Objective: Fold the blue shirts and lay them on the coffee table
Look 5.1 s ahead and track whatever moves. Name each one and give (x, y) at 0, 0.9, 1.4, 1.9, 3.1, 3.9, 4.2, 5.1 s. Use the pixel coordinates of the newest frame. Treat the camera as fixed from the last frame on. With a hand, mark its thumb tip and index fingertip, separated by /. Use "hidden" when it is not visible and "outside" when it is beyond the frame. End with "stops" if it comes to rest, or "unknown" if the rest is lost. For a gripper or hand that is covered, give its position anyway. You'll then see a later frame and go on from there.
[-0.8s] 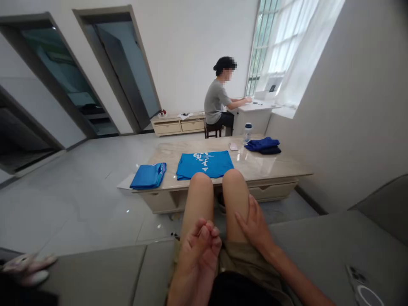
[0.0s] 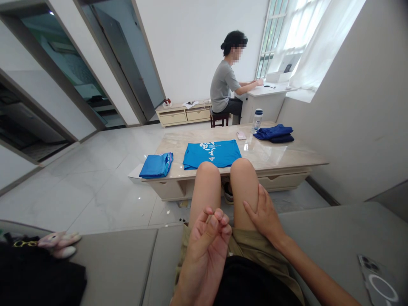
bright blue shirt with white calligraphy: (212, 154) (212, 154) (210, 152) (213, 154) (201, 157) (199, 163) (199, 163) (188, 142)
left hand: (216, 216)/(211, 212) (232, 146)/(233, 151) (239, 159)/(237, 158) (235, 159)/(236, 161) (190, 162)/(190, 159) (189, 159)/(185, 160) (191, 159)/(189, 162) (175, 140)/(173, 145)
right hand: (244, 201)/(259, 183) (243, 204)/(256, 186) (263, 183)/(262, 182) (234, 144)/(236, 147) (199, 155)/(202, 156) (211, 157)/(212, 158) (205, 159)/(210, 160) (200, 132)/(205, 136)

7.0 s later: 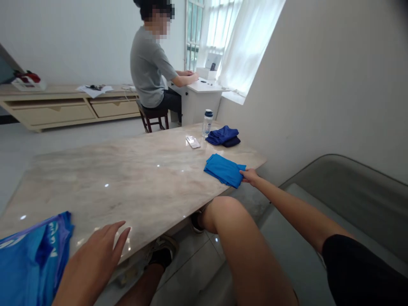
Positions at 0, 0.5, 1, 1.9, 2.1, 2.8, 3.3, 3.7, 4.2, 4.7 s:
bright blue shirt with white calligraphy: (224, 170) (238, 162) (238, 166) stops
royal blue Yantai Marathon shirt: (27, 265) (27, 265) (27, 265) (27, 265) (27, 265) (27, 265) outside outside (55, 229) (179, 178)
left hand: (129, 230)/(126, 224) (165, 204)/(158, 194) (200, 194)/(201, 194) (195, 303)/(190, 280) outside/(190, 295) outside (37, 269)/(17, 272) outside unknown
right hand: (234, 170)/(237, 172) (228, 172)/(229, 163) (226, 169)/(225, 162) (237, 274)/(242, 245) (247, 279)/(248, 254) unknown

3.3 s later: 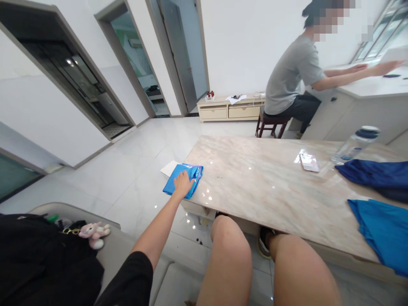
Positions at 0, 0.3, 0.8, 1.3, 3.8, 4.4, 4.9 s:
royal blue Yantai Marathon shirt: (182, 181) (184, 177) (225, 155) (269, 166) (282, 181) (251, 198) (253, 201)
left hand: (192, 180)/(189, 177) (173, 166)/(175, 165) (210, 96)/(208, 100) (231, 108)/(223, 109) (322, 266)/(300, 248) (238, 192)/(234, 189) (254, 181)/(250, 178)

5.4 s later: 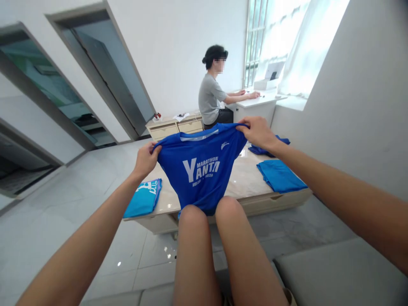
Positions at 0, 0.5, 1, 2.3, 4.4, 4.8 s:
royal blue Yantai Marathon shirt: (201, 170) (198, 179) (206, 195) (210, 192) (209, 180) (209, 180)
left hand: (162, 146)/(161, 147) (135, 158)/(134, 162) (161, 186)/(164, 188) (192, 192)/(192, 189) (209, 249)/(198, 226) (220, 229)/(209, 208)
right hand: (236, 125)/(235, 125) (253, 114)/(249, 119) (246, 157)/(243, 155) (229, 181)/(231, 183) unknown

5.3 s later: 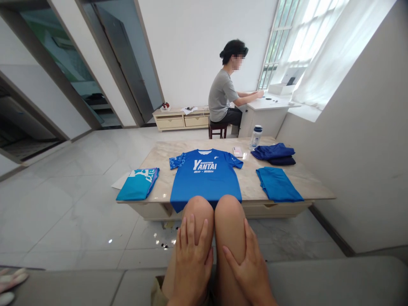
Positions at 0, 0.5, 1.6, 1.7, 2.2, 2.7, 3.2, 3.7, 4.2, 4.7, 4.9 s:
left hand: (202, 244)/(209, 220) (189, 245)/(189, 223) (185, 246)/(183, 225) stops
right hand: (228, 244)/(246, 220) (222, 241)/(240, 218) (224, 243)/(242, 220) (225, 243)/(242, 221) (225, 243)/(243, 220) (225, 244)/(244, 220) (228, 245)/(240, 222) (244, 219)/(245, 218) (237, 206)/(240, 213) (242, 221)/(240, 224) (243, 202)/(241, 202)

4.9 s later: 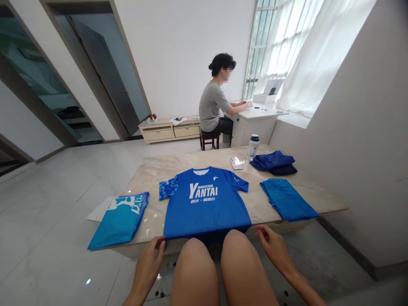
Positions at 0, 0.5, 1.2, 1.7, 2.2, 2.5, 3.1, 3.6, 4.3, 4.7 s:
royal blue Yantai Marathon shirt: (205, 201) (206, 200) (208, 209) (209, 211) (209, 210) (209, 210) (209, 209) (208, 209) (210, 214) (210, 215)
left hand: (164, 241)/(166, 239) (186, 202)/(184, 192) (172, 201)/(168, 197) (163, 195)/(160, 198) (164, 198)/(159, 198) (172, 188)/(169, 184) (193, 206)/(194, 197) (195, 205)/(196, 195) (188, 202)/(188, 193) (184, 194)/(180, 191)
right hand: (256, 230)/(252, 228) (223, 198)/(223, 188) (244, 193)/(245, 190) (249, 182)/(251, 184) (249, 181)/(252, 185) (238, 176)/(240, 178) (225, 202)/(220, 194) (220, 201)/(217, 190) (228, 195)/(224, 190) (230, 189)/(229, 181)

